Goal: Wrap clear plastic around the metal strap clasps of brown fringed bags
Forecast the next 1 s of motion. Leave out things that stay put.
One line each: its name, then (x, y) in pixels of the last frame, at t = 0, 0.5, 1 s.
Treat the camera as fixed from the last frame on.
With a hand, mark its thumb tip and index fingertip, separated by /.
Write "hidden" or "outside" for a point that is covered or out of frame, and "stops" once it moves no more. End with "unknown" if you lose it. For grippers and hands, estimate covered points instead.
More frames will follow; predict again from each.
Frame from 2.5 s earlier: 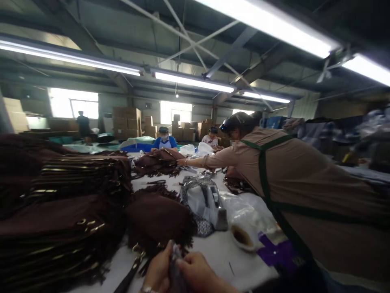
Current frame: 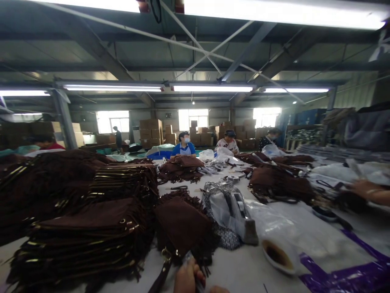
brown strap with metal clasp in clear plastic: (195, 275) (199, 287) outside
left hand: (197, 251)/(195, 271) (186, 252)/(192, 257) (194, 273)/(195, 276)

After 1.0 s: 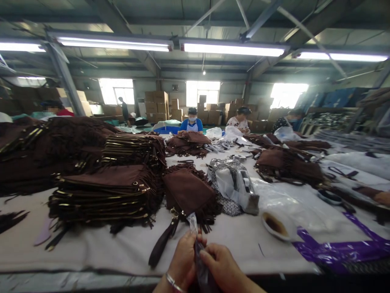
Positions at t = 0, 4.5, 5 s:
brown strap with metal clasp in clear plastic: (199, 252) (193, 227) (192, 235)
left hand: (198, 229)/(199, 231) (194, 231)/(197, 241) (194, 238)/(194, 246)
right hand: (203, 252)/(205, 264) (259, 202)/(256, 203) (208, 235)/(208, 244)

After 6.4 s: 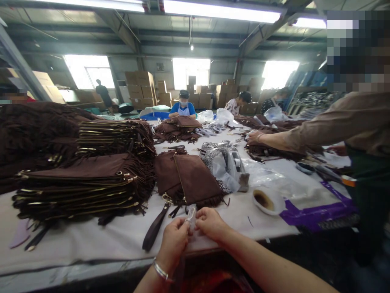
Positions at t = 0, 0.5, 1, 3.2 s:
brown strap with metal clasp in clear plastic: (189, 228) (189, 243) (197, 236) (217, 219)
left hand: (190, 221)/(192, 225) (194, 222)/(196, 229) (200, 229)/(200, 238) unknown
right hand: (199, 224)/(194, 218) (196, 225)/(194, 225) (197, 224)/(199, 228) (223, 211)/(216, 210)

